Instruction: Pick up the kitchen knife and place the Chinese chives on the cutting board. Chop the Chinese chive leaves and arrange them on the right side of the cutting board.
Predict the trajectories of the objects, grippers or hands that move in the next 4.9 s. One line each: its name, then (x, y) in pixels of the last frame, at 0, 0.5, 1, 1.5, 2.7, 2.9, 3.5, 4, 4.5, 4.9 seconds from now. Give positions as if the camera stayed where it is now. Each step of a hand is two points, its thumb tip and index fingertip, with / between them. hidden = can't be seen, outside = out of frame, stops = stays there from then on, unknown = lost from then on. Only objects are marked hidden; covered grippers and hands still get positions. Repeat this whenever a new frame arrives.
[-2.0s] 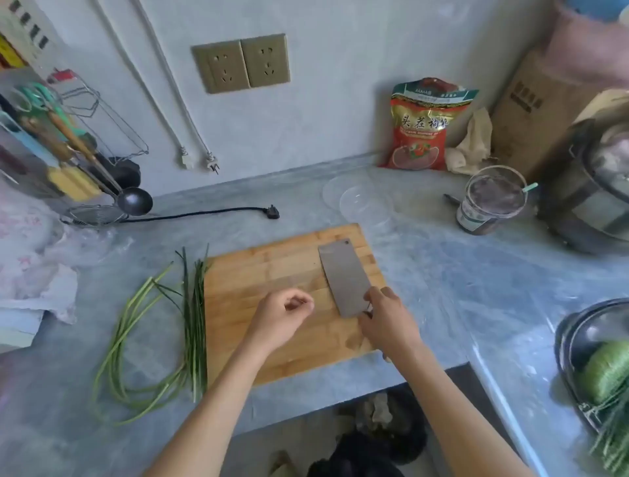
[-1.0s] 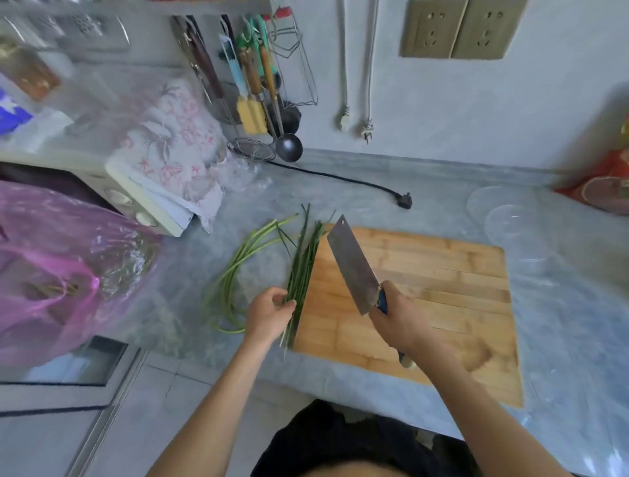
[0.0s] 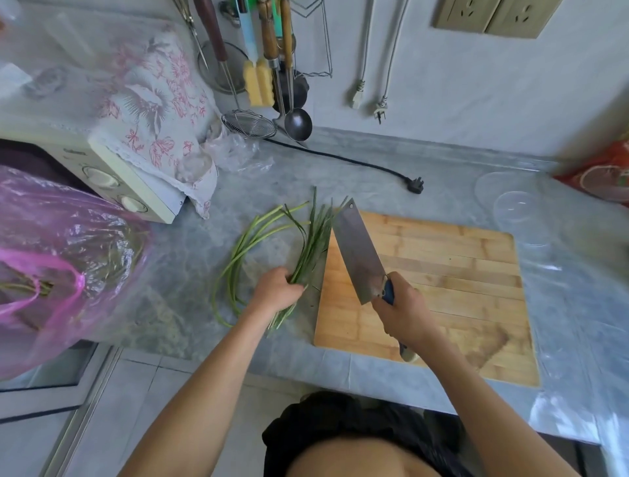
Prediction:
steel cleaver with blue handle: (364, 260) (366, 261) (393, 257) (457, 281) (481, 270) (458, 265) (491, 279) (485, 279) (511, 276) (497, 282)
bunch of dark green Chinese chives: (308, 258) (296, 253) (314, 246) (377, 249) (309, 259) (311, 265) (356, 297) (363, 298) stops
left hand: (301, 288)/(296, 288) (289, 277)/(294, 279) (321, 262)/(328, 255) (391, 269)/(389, 269) (361, 248)/(364, 241) (363, 258)/(372, 246) (407, 292)/(419, 281) (415, 294)/(435, 283) (432, 293)/(436, 279) (425, 285)/(434, 274)
right hand: (379, 298)/(387, 299) (382, 299)/(389, 300) (401, 297)/(412, 302) (459, 319)/(466, 325) (477, 312)/(486, 318) (459, 306)/(470, 311) (506, 326)/(512, 326) (499, 326)/(499, 325) (517, 314)/(514, 306) (500, 319)/(515, 335)

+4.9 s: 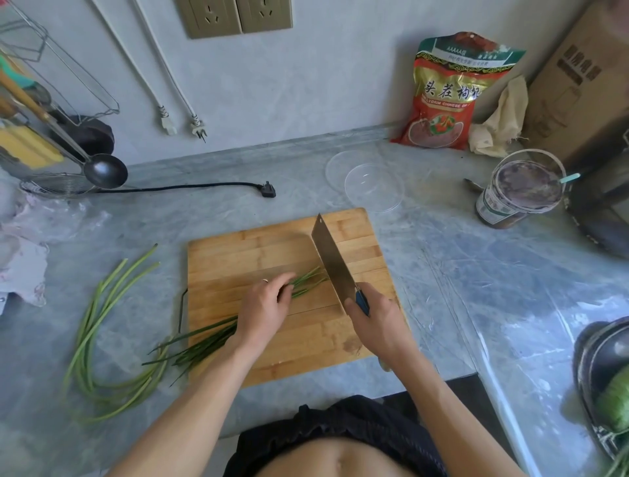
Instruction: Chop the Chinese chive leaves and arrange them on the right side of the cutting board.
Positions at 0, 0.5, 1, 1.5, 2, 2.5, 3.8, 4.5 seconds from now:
steel cleaver with blue handle: (337, 266) (343, 263) (339, 261) (341, 258) (341, 259) (332, 269) (332, 263) (324, 246)
bunch of dark green Chinese chives: (236, 325) (236, 327) (245, 322) (253, 324) (253, 323) (259, 323) (265, 326) (261, 330)
left hand: (290, 289)/(295, 275) (296, 287)/(295, 273) (302, 296)/(305, 287) (298, 301)/(318, 282) (299, 303)/(322, 284) (303, 304)/(327, 283) (313, 304)/(333, 283) (310, 308)/(326, 288)
right hand: (351, 299)/(364, 311) (357, 297)/(370, 307) (357, 299)/(366, 307) (355, 287)/(362, 300) (358, 289)/(347, 288) (359, 297)/(348, 293) (354, 294)/(352, 308) (343, 266)/(346, 288)

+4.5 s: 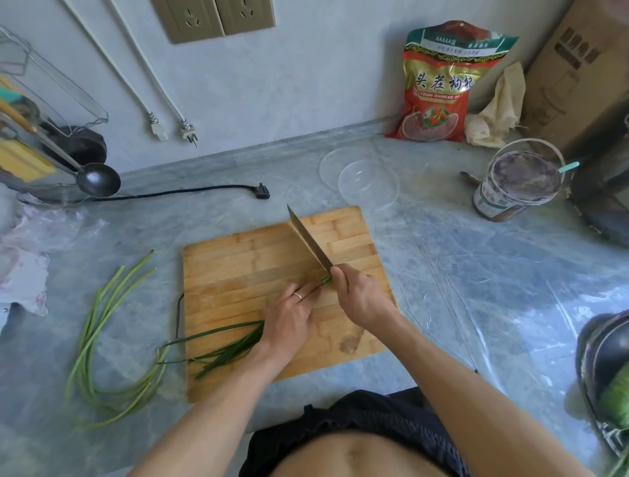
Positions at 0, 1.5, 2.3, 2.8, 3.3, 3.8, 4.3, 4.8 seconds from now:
steel cleaver with blue handle: (314, 247) (310, 260) (316, 266) (310, 253) (306, 271) (300, 266) (307, 271) (307, 259)
left hand: (305, 309)/(320, 289) (304, 308)/(321, 290) (294, 316)/(317, 289) (296, 317)/(314, 293) (300, 312)/(316, 290) (296, 308)/(318, 289) (295, 306)/(312, 291) (290, 317)/(311, 293)
right hand: (334, 267)/(338, 289) (331, 287)/(334, 302) (337, 297)/(340, 316) (330, 274)/(332, 296) (330, 297)/(333, 320) (320, 292)/(325, 306) (328, 301)/(331, 316) (325, 281)/(328, 306)

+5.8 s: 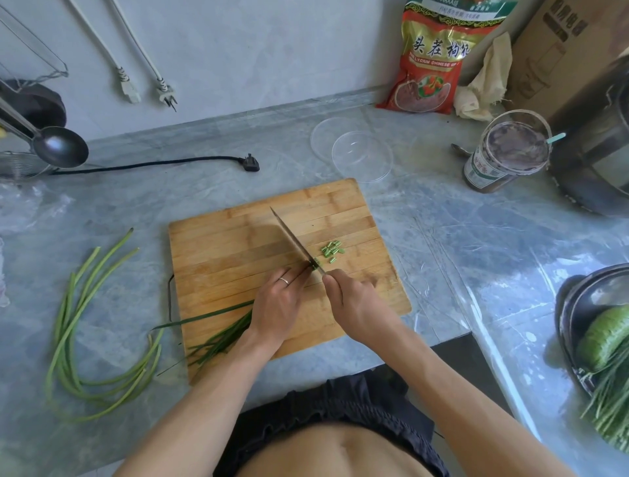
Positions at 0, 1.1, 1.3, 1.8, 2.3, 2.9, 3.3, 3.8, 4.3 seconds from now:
steel cleaver with blue handle: (301, 246) (297, 245) (300, 240) (300, 236) (291, 231) (313, 212) (294, 243) stops
right hand: (326, 276)/(329, 293) (321, 274)/(324, 287) (323, 268)/(328, 284) (323, 258)/(328, 279) (311, 252)/(316, 273) (337, 236)/(332, 261) (322, 273)/(332, 298) stops

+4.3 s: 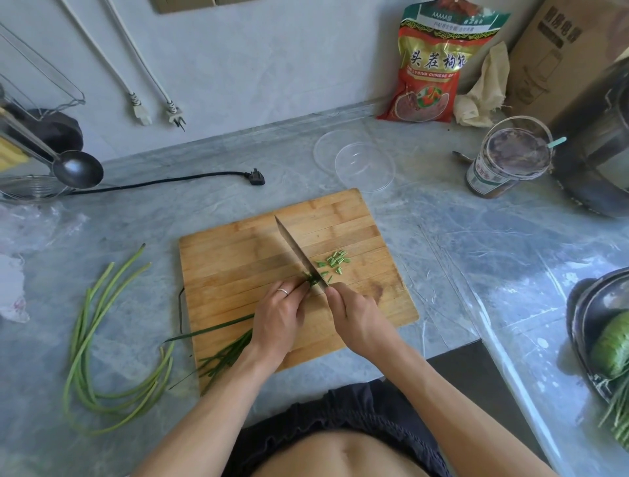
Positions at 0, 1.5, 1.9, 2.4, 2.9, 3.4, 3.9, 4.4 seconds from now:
steel cleaver with blue handle: (303, 257) (288, 249) (299, 252) (300, 250) (299, 262) (311, 258) (314, 261) (296, 272)
left hand: (301, 297)/(307, 283) (303, 291)/(308, 287) (301, 292)/(307, 286) (303, 293)/(307, 286) (297, 304)/(306, 283) (302, 288)/(309, 282) (300, 287)/(293, 279) (297, 292)/(303, 283)
right hand: (328, 287)/(335, 310) (310, 279)/(318, 295) (322, 275)/(328, 297) (324, 270)/(332, 293) (325, 288)/(335, 314) (335, 286)/(346, 312) (339, 289)/(350, 316) (326, 305)/(335, 327)

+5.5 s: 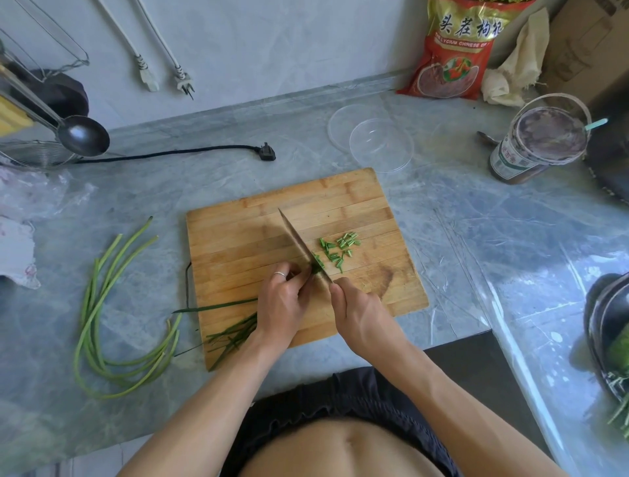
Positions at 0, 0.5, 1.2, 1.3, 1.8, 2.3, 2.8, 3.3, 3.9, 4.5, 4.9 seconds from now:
steel cleaver with blue handle: (305, 247) (299, 246) (295, 241) (299, 245) (297, 244) (293, 213) (304, 233) (317, 233) (301, 254) (295, 254) (291, 248)
left hand: (309, 276)/(312, 269) (309, 278)/(311, 274) (306, 281)/(310, 276) (306, 283)/(309, 275) (309, 277)/(310, 274) (307, 279)/(308, 272) (302, 279)/(307, 271) (308, 279)/(309, 272) (305, 283)/(310, 274) (310, 281)/(312, 280) (306, 284)/(310, 283)
right hand: (332, 285)/(338, 304) (321, 281)/(329, 294) (318, 267)/(326, 288) (321, 270)/(330, 290) (323, 278)/(332, 291) (314, 233)/(317, 258) (332, 258)/(343, 282) (343, 263)/(354, 288) (331, 286)/(343, 311) (324, 288)/(334, 303) (315, 280)/(324, 294)

